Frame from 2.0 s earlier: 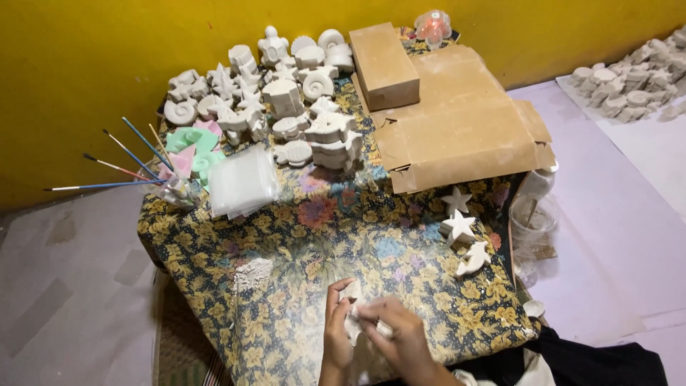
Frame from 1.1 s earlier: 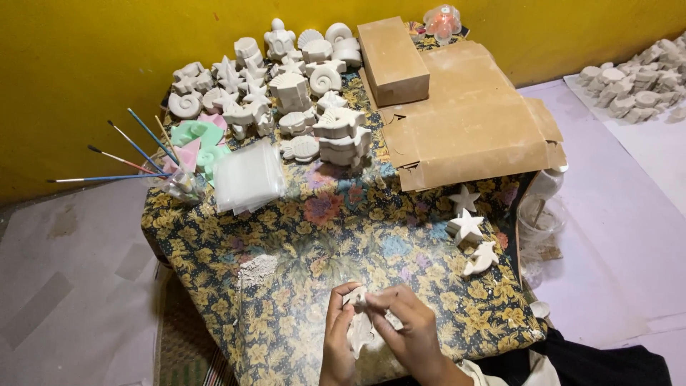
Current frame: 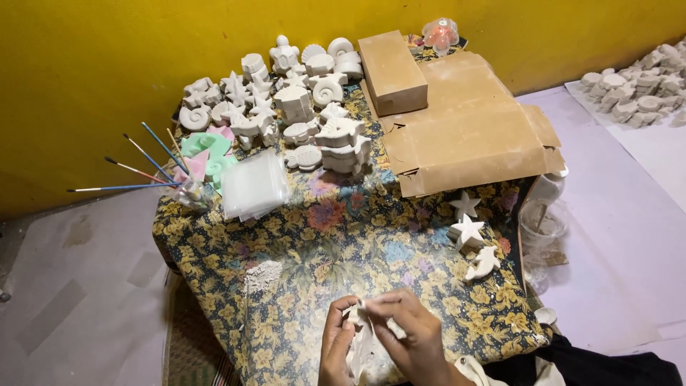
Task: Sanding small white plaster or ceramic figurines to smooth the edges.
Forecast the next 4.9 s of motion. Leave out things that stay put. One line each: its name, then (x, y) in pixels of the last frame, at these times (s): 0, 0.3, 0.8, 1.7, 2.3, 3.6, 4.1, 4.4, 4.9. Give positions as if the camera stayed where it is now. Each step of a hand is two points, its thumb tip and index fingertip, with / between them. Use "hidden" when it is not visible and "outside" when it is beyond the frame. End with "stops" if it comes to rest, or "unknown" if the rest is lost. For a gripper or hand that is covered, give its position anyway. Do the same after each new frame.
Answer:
white plaster dolphin figurine: (360, 342) (355, 343) (355, 341) (343, 332) (344, 332) (355, 341) (353, 344) stops
small rolled piece of sandpaper: (362, 305) (358, 313) (357, 310) (351, 327) (351, 328) (359, 313) (359, 316) (360, 309) (358, 320)
left hand: (351, 324)/(359, 303) (348, 321)/(356, 301) (347, 322)/(356, 304) (338, 317)/(352, 297) (339, 315)/(350, 293) (347, 318)/(357, 298) (348, 322)/(357, 304) (350, 326)/(358, 304) (348, 331)/(356, 306)
right hand: (372, 323)/(368, 308) (366, 329)/(363, 314) (365, 326)/(360, 312) (357, 343)/(352, 328) (356, 342)/(353, 326) (363, 331)/(360, 316) (364, 335)/(360, 323) (365, 331)/(362, 316) (366, 333)/(362, 317)

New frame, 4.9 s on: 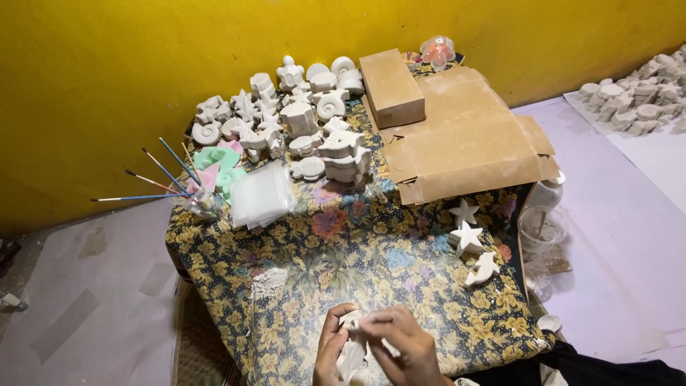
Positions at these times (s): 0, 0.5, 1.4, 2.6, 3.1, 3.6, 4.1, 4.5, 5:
white plaster dolphin figurine: (353, 348) (353, 348) (346, 341) (351, 345) (357, 343) (358, 343) (347, 339) (348, 336) (349, 323)
small rolled piece of sandpaper: (358, 323) (358, 321) (380, 298) (356, 319) (379, 305) (362, 309) (351, 329) (353, 331) (343, 342)
left hand: (349, 334)/(357, 311) (349, 332)/(358, 311) (332, 318)/(351, 300) (350, 332)/(357, 306) (346, 322)/(361, 304) (355, 333)/(364, 308) (345, 330)/(363, 309) (341, 318)/(355, 299) (338, 314)/(352, 294)
right hand: (366, 335)/(362, 319) (364, 334)/(361, 319) (383, 308)/(378, 296) (361, 330)/(357, 315) (382, 317)/(377, 299) (368, 322)/(363, 303) (360, 339)/(354, 320) (357, 340)/(352, 322) (351, 349)/(347, 334)

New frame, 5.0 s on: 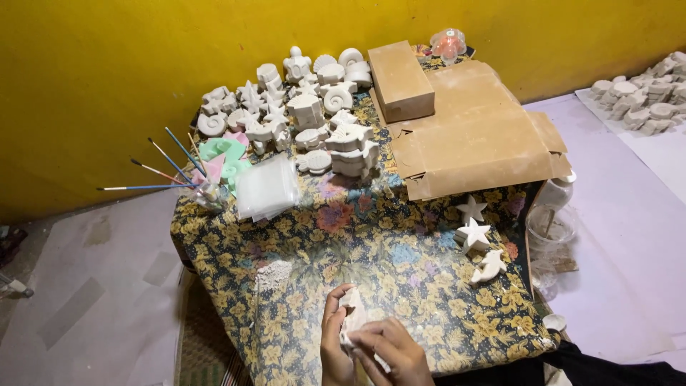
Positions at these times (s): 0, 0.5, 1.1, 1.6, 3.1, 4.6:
small rolled piece of sandpaper: (347, 338) (350, 325) (352, 325) (356, 324) (345, 341) (342, 346)

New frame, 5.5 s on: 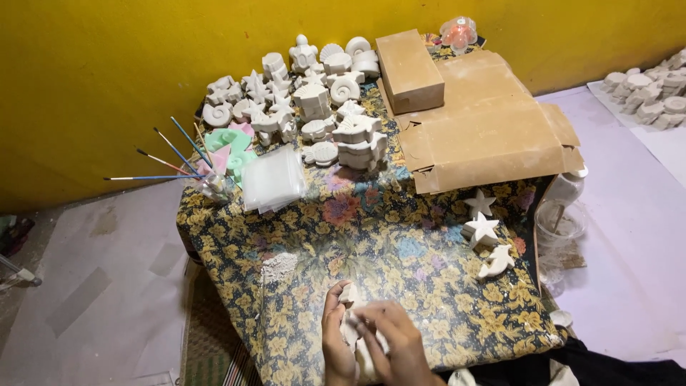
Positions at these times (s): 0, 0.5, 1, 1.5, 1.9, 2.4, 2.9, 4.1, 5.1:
white plaster dolphin figurine: (349, 317) (346, 319) (348, 317) (347, 318) (345, 315) (352, 324) (349, 327) (355, 327) (353, 331)
small rolled piece of sandpaper: (355, 315) (350, 332) (353, 328) (347, 350) (397, 311) (362, 316) (360, 321) (372, 306) (356, 331)
left hand: (341, 307)/(353, 285) (338, 309)/(350, 287) (338, 309)/(351, 287) (333, 307)/(346, 286) (331, 298)/(342, 275) (342, 310)/(356, 288) (341, 310)/(356, 289) (341, 307)/(362, 290) (346, 313)/(363, 293)
right hand: (357, 331)/(353, 317) (355, 337)/(350, 322) (352, 342)/(348, 326) (351, 355)/(344, 338) (397, 319)/(392, 309) (366, 330)/(361, 311) (366, 331)/(360, 312) (377, 316)/(374, 298) (359, 346)/(354, 325)

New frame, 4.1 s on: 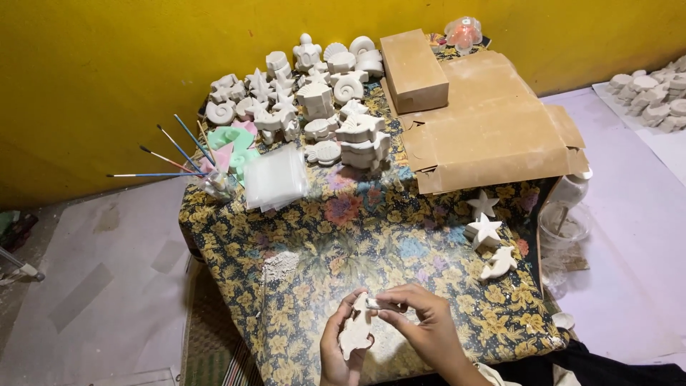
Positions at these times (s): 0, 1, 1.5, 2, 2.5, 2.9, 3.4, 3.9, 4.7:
white plaster dolphin figurine: (357, 326) (355, 330) (353, 331) (355, 324) (353, 327) (352, 321) (348, 288) (351, 297) (345, 311)
small rolled piece of sandpaper: (374, 305) (358, 330) (358, 321) (350, 339) (355, 317) (355, 319) (397, 301) (378, 327) (408, 300)
left hand: (342, 305)/(364, 289) (348, 311)/(365, 292) (346, 310)/(366, 291) (346, 309)/(363, 290) (346, 307)/(361, 287) (345, 307)/(359, 286) (350, 290)/(341, 265) (352, 291)/(343, 277) (331, 296)/(349, 282)
right hand: (379, 315)/(376, 297) (360, 344)/(355, 324) (365, 335)/(361, 318) (353, 350)/(348, 336) (359, 336)/(355, 320) (357, 339)/(353, 323) (398, 309)/(394, 289) (387, 342)/(365, 303) (411, 307)/(409, 281)

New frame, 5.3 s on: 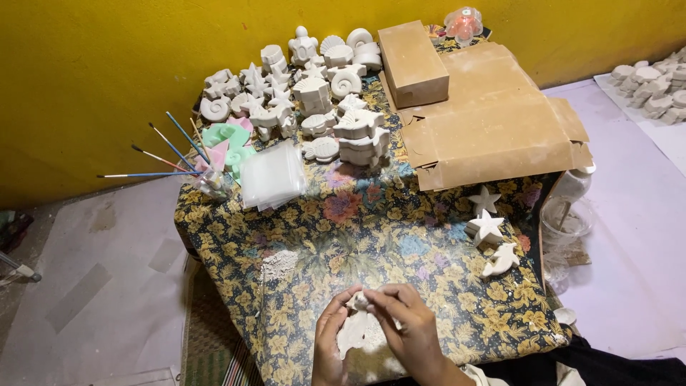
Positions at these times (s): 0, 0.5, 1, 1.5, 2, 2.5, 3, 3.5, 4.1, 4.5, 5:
white plaster dolphin figurine: (355, 325) (356, 329) (356, 331) (363, 331) (361, 337) stops
small rolled piece of sandpaper: (362, 297) (361, 303) (362, 308) (371, 293) (367, 310) (369, 315) (369, 311) (374, 307) (377, 307) (374, 315) (372, 321)
left hand: (345, 307)/(363, 285) (348, 313)/(367, 295) (348, 316)/(369, 299) (353, 317)/(370, 299) (353, 320)/(373, 301) (353, 321)/(372, 303) (353, 321)/(371, 303) (358, 320)/(376, 302) stops
right hand: (372, 310)/(367, 288) (370, 316)/(363, 297) (369, 320)/(362, 302) (378, 304)/(373, 289) (374, 325)/(371, 305) (377, 329)/(372, 307) (377, 328)/(371, 307) (382, 319)/(378, 301) (385, 320)/(383, 303) (383, 324)/(380, 309) (382, 331)/(378, 315)

